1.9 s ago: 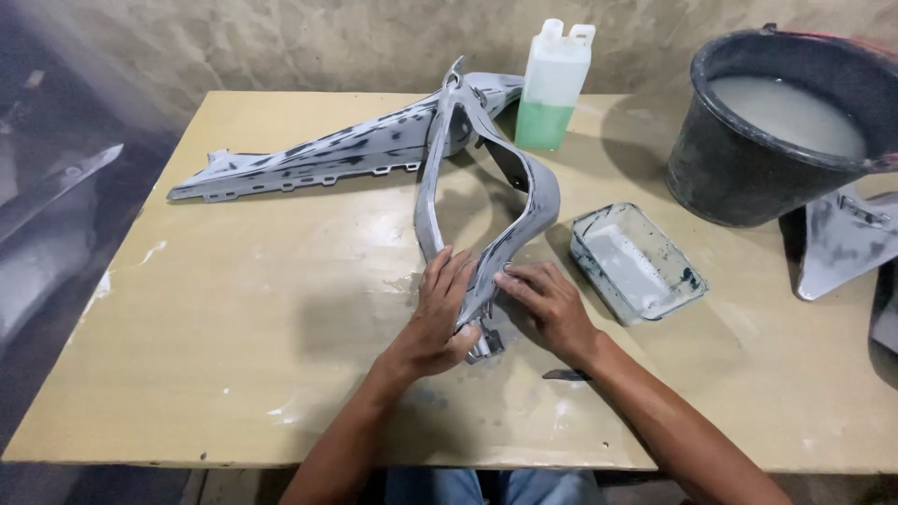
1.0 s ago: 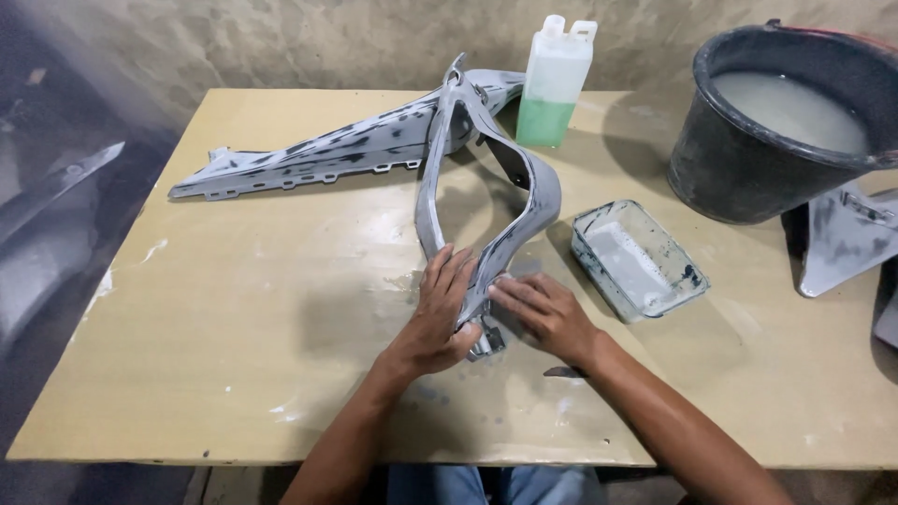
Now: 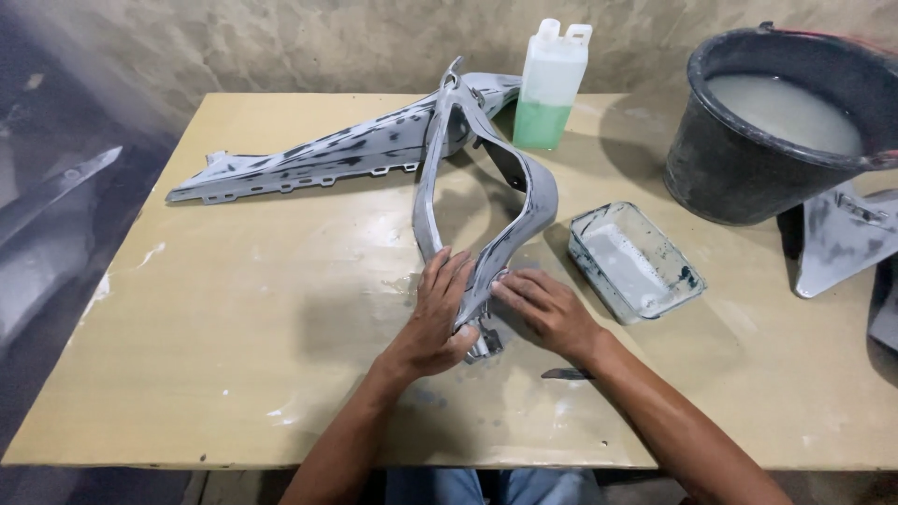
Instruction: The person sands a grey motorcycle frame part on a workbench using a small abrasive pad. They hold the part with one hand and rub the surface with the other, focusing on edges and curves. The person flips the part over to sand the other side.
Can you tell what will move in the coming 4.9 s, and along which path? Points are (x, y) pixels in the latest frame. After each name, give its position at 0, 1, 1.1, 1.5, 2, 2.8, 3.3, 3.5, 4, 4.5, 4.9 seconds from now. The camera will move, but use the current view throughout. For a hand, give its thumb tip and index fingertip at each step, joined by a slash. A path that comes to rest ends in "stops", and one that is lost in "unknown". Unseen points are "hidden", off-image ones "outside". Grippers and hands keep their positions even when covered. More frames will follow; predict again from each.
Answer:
small abrasive pad: (500, 278) (498, 276) (491, 289) (500, 272) (494, 287) (495, 285) (507, 264) (501, 274) (497, 283) (509, 259) (500, 275)
right hand: (511, 304)/(492, 286) (501, 306)/(491, 285) (499, 315)/(485, 300) (501, 316)/(488, 298) (503, 318)/(486, 297) (502, 316)/(486, 298) (509, 294)/(498, 276) (507, 303)/(492, 286) (500, 309)/(487, 295) (513, 293)/(501, 269) (502, 303)/(490, 286)

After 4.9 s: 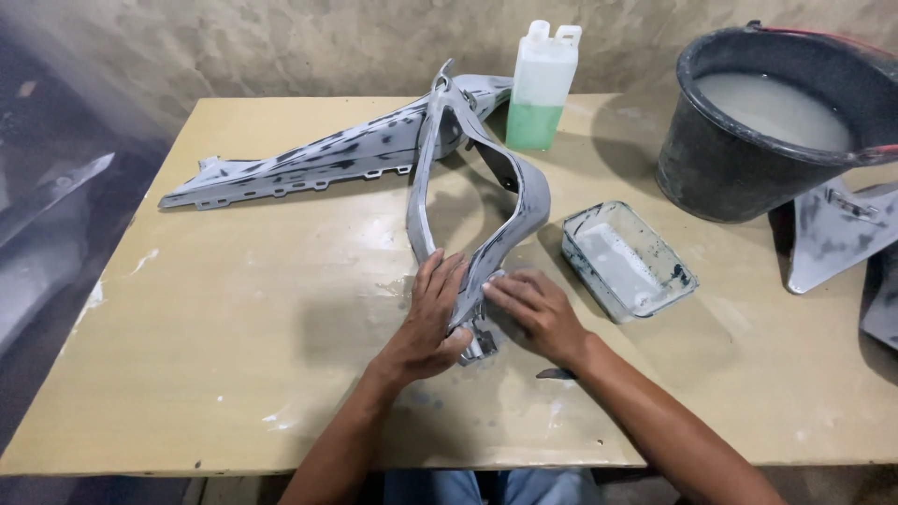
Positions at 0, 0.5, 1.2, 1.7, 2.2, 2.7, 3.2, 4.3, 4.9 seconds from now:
small abrasive pad: (492, 278) (499, 262) (479, 293) (494, 270) (478, 296) (497, 260) (485, 286) (499, 259) (485, 284)
right hand: (495, 306)/(483, 289) (499, 295)/(488, 275) (487, 322)/(469, 302) (499, 299)/(483, 280) (487, 324)/(470, 309) (499, 289)/(489, 270) (495, 311)/(476, 297) (504, 284)/(490, 266) (491, 307)/(476, 294)

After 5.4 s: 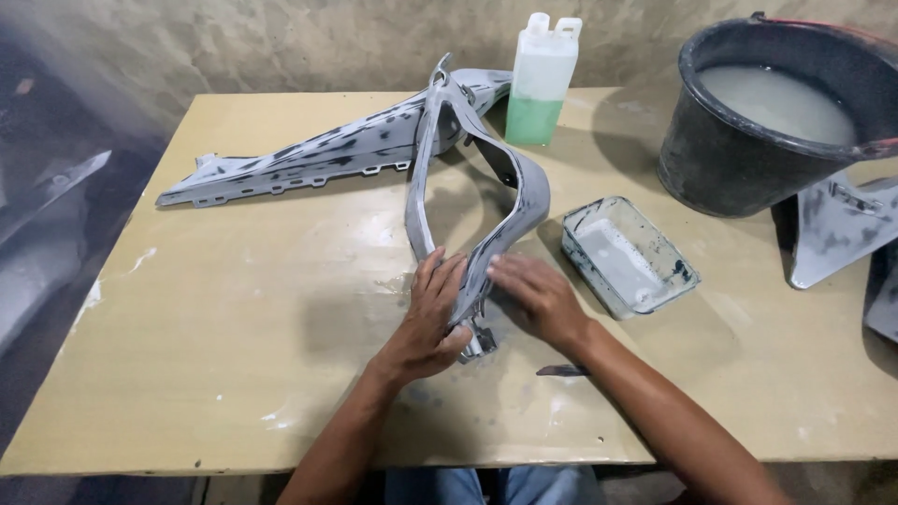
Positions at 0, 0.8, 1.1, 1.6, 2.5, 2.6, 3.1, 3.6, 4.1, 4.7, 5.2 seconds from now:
small abrasive pad: (494, 261) (486, 280) (495, 257) (514, 229) (508, 230) (507, 234) (502, 243) (489, 264) (487, 252) (508, 236) (511, 226)
right hand: (497, 289)/(486, 271) (489, 304)/(474, 290) (494, 287)/(485, 265) (507, 266)/(504, 236) (504, 265)/(498, 237) (505, 267)/(498, 238) (502, 270)/(493, 251) (492, 293)/(477, 273) (493, 287)/(477, 260) (505, 272)/(498, 242) (504, 262)/(502, 232)

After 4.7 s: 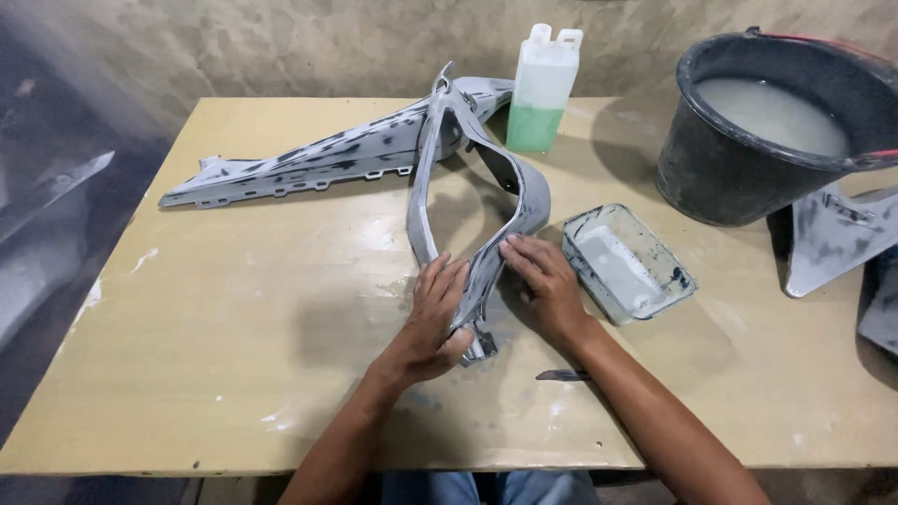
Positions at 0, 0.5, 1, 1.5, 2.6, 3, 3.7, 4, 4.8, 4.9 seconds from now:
small abrasive pad: (508, 241) (511, 232) (514, 227) (524, 226) (526, 223) (532, 220) (494, 256) (474, 292) (488, 274) (482, 287)
right hand: (505, 276)/(499, 247) (504, 266)/(502, 237) (510, 261)/(505, 231) (518, 272)/(510, 231) (510, 257)/(515, 224) (522, 243)/(517, 222) (497, 286)/(489, 263) (492, 315)/(468, 302) (500, 297)/(484, 280) (492, 315)/(478, 293)

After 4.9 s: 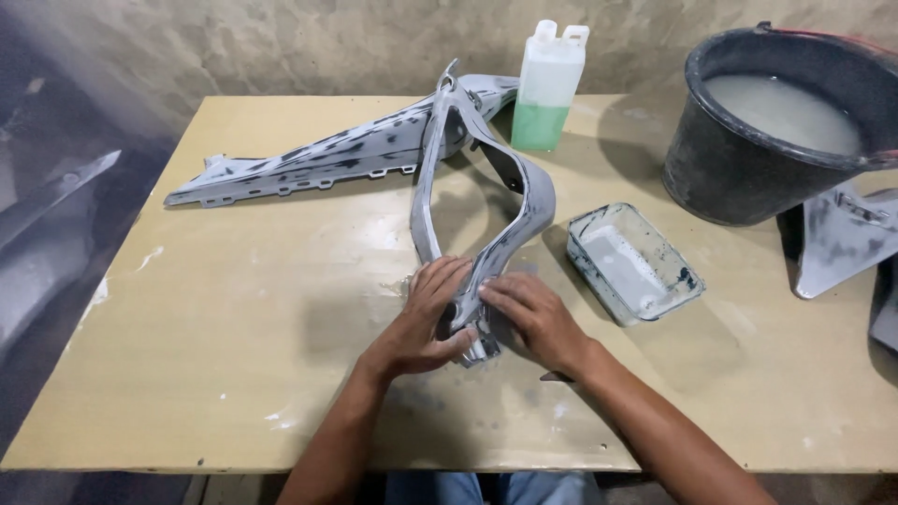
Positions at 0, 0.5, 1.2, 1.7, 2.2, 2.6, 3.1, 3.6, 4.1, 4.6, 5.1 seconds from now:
small abrasive pad: (485, 286) (487, 283) (489, 281) (474, 318) (479, 311) (474, 326) (491, 295) (504, 294) (497, 315) (507, 302) (504, 283)
left hand: (479, 340)/(476, 266) (470, 348)/(469, 265) (478, 370)/(479, 277) (492, 379)/(479, 273) (486, 379)/(476, 279) (484, 385)/(485, 269) (498, 379)/(489, 269) (506, 369)/(500, 265) (505, 369)/(501, 266) (495, 366)/(496, 254) (500, 363)/(500, 255)
right hand: (496, 314)/(482, 293) (502, 306)/(482, 291) (502, 305)/(487, 290) (492, 342)/(472, 325) (492, 339)/(475, 316) (485, 355)/(467, 335) (505, 324)/(486, 304) (516, 321)/(504, 303) (516, 358)/(492, 326) (534, 330)/(513, 313) (512, 317)/(499, 294)

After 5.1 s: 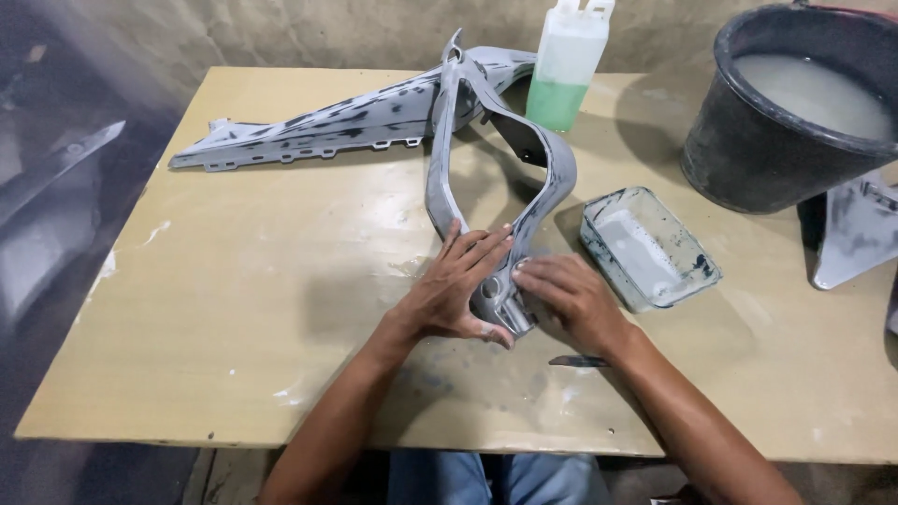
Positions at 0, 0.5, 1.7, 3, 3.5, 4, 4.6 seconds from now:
small abrasive pad: (519, 267) (508, 289) hidden (495, 303) (514, 272) (507, 287) (504, 292)
right hand: (527, 301)/(514, 278) (525, 316)/(504, 295) (634, 257)/(609, 250) (507, 336)/(492, 315) (525, 301)/(510, 282) (522, 325)/(500, 299) (521, 318)/(499, 301)

